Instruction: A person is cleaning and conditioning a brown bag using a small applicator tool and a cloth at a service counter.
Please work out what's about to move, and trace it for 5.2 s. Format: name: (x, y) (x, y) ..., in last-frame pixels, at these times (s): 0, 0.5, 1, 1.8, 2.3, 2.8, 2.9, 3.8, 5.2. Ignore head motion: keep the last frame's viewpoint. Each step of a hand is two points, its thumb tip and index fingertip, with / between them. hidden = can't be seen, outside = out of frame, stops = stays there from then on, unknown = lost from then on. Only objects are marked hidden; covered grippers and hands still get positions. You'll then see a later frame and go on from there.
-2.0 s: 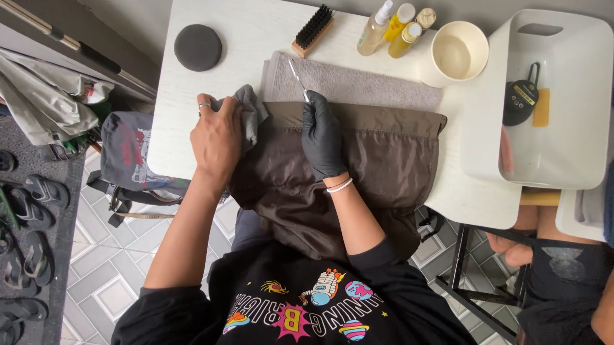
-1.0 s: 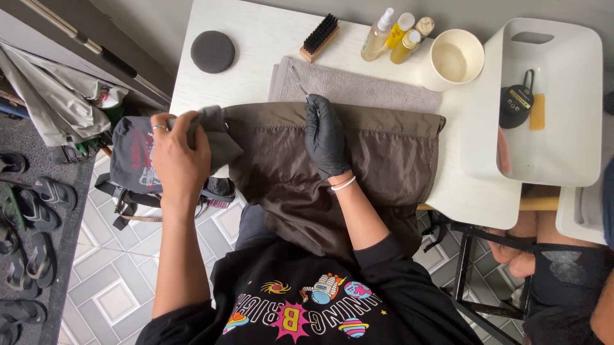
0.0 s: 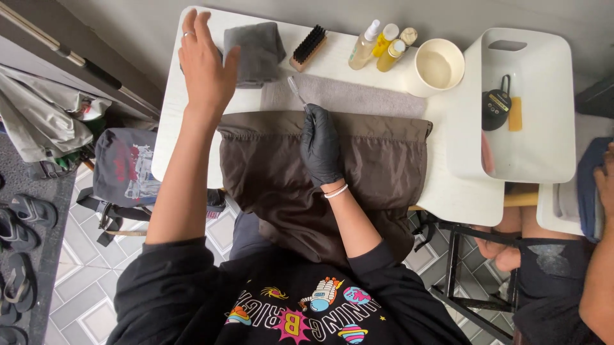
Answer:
small toothbrush applicator: (298, 94) (313, 99) (438, 79) (419, 83) (267, 128) (258, 136) (260, 128) (276, 134) (274, 131)
left hand: (234, 49)/(210, 18) (263, 146)/(239, 115) (266, 151)/(259, 143) (254, 153)/(242, 148) (259, 153)/(236, 137) (260, 154)/(234, 131) stops
right hand: (309, 119)/(305, 108) (319, 116)/(317, 99) (449, 92)/(445, 81) (435, 100)/(427, 93) (282, 139)/(278, 135) (275, 142)/(270, 144) (277, 137)/(275, 141) (290, 144)/(283, 142) (289, 139)/(285, 136)

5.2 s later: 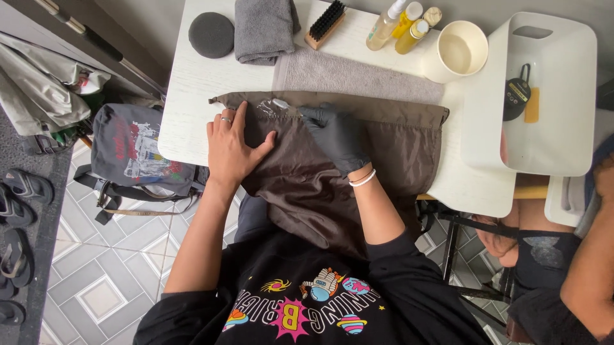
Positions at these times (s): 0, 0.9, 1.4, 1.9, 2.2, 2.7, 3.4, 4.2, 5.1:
dark gray cloth: (265, 30) (265, 30) (265, 30) (265, 30) (265, 30) (265, 30) (265, 30) (274, 18) (263, 125)
small toothbrush applicator: (291, 108) (281, 101) (301, 100) (296, 108) (291, 116) (301, 111) (320, 103) (337, 75) (331, 77)
left hand: (274, 135)/(244, 104) (274, 136)/(250, 97) (273, 136)/(249, 97) (273, 136)/(249, 98) (273, 136)/(249, 97) (275, 137)/(248, 97) (271, 127)/(245, 98) (268, 5)/outside (260, 99)/(254, 98)
right hand: (305, 118)/(301, 115) (295, 109)/(294, 114) (313, 114)/(305, 107) (311, 117)/(303, 110) (309, 126)/(304, 120) (315, 123)/(307, 116) (318, 105)/(315, 95) (343, 102)/(344, 87) (336, 96)/(339, 84)

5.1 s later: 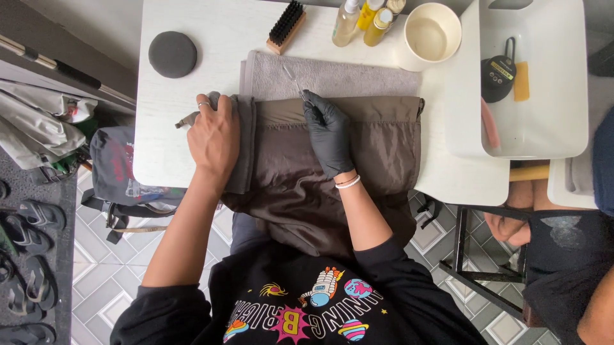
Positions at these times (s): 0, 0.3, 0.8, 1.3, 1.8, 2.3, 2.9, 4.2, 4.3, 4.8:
dark gray cloth: (238, 139) (199, 139) (217, 131) (196, 147) (178, 134) (165, 134) stops
small toothbrush applicator: (296, 83) (299, 81) (286, 89) (285, 94) (341, 78) (434, 40) (392, 56) (274, 132) (286, 123) (285, 130)
left hand: (229, 113)/(224, 113) (186, 113)/(178, 111) (223, 133)/(226, 122) (190, 119)/(185, 101) (187, 105)/(142, 78) (237, 123)/(214, 103) (255, 137)/(224, 107) (253, 140)/(248, 116) stops
right hand: (303, 103)/(305, 90) (305, 102)/(308, 88) (299, 110)/(301, 96) (298, 112)/(297, 100) (346, 105)/(344, 93) (445, 52)/(441, 40) (410, 79)/(398, 69) (290, 147)/(286, 141) (300, 138)/(297, 132) (299, 147)/(295, 140)

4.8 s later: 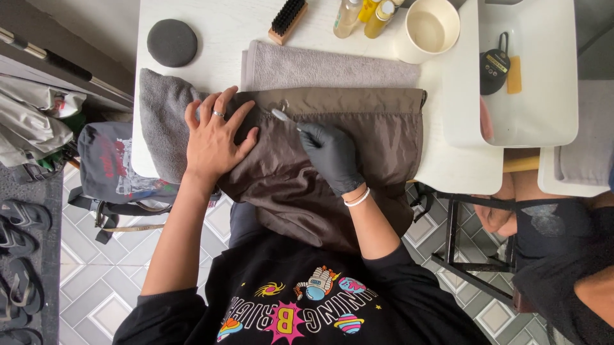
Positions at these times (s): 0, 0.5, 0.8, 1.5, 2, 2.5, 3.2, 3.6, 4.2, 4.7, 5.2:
dark gray cloth: (166, 124) (166, 124) (166, 124) (166, 124) (166, 124) (166, 124) (166, 124) (166, 124) (282, 118) (259, 125) (290, 123)
small toothbrush applicator: (288, 120) (300, 120) (309, 113) (294, 109) (276, 109) (271, 109) (275, 110) (297, 109) (326, 77) stops
left hand: (257, 128)/(250, 105) (257, 129)/(250, 106) (257, 129)/(250, 105) (257, 129)/(250, 106) (257, 129)/(249, 107) (257, 131)/(244, 104) (258, 131)/(241, 101) (183, 108)/(139, 86) (282, 123)/(287, 90) (260, 115)/(260, 96) (299, 120)/(287, 96)
right hand: (301, 137)/(298, 129) (316, 137)/(311, 129) (321, 129)/(318, 124) (305, 122)/(301, 117) (290, 122)/(289, 115) (285, 118)/(281, 115) (287, 123)/(283, 119) (308, 116)/(306, 112) (330, 95)/(333, 85) (331, 98)/(335, 87) (336, 97)/(336, 85)

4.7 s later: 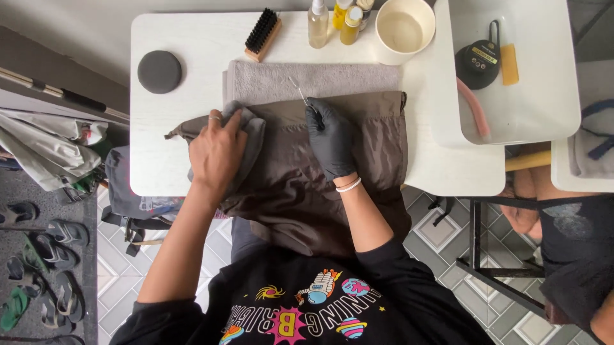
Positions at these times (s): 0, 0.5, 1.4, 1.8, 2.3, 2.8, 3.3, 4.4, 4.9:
dark gray cloth: (242, 142) (272, 137) (213, 153) (213, 149) (210, 153) stops
small toothbrush applicator: (300, 93) (301, 89) (387, 40) (399, 28) (394, 32) (271, 117) (263, 119) (282, 128) (288, 130)
left hand: (239, 132)/(239, 114) (276, 133)/(264, 112) (210, 143)/(196, 124) (211, 141)/(196, 121) (204, 142)/(194, 126) (235, 138)/(223, 124) stops
right hand: (306, 109)/(308, 98) (308, 108)/(308, 96) (392, 66)/(393, 57) (417, 34)/(412, 48) (407, 48)/(403, 42) (286, 140)/(280, 124) (276, 135)/(271, 125) (294, 144)/(290, 134) (303, 145)/(300, 134)

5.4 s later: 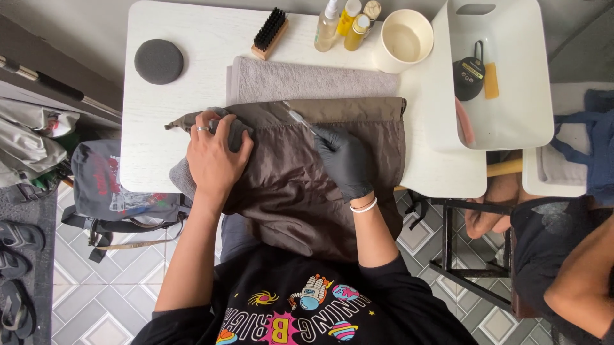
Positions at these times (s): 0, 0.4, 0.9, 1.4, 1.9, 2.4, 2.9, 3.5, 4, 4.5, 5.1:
dark gray cloth: (211, 149) (211, 151) (212, 151) (210, 152) (211, 152) (211, 150) (211, 151) (212, 151) (232, 133) (273, 140) (273, 143)
small toothbrush applicator: (302, 122) (300, 123) (301, 115) (299, 112) (308, 125) (308, 128) (305, 129) (283, 122) (325, 82) (338, 82) (338, 79)
left hand: (244, 133)/(230, 120) (244, 133)/(231, 119) (243, 133)/(230, 120) (244, 132)/(230, 119) (244, 132)/(230, 119) (243, 131)/(230, 119) (244, 133)/(231, 120) (243, 132)/(231, 120) (230, 115)/(220, 97) (288, 117)/(287, 111) (296, 119)/(296, 108)
right hand: (318, 141)/(315, 128) (313, 137)/(307, 128) (312, 132)/(308, 119) (310, 127)/(309, 118) (315, 140)/(313, 129) (318, 144)/(314, 133) (317, 148)/(313, 137) (295, 134)/(288, 126) (334, 103)/(332, 89) (342, 105)/(344, 87) (344, 105)/(344, 89)

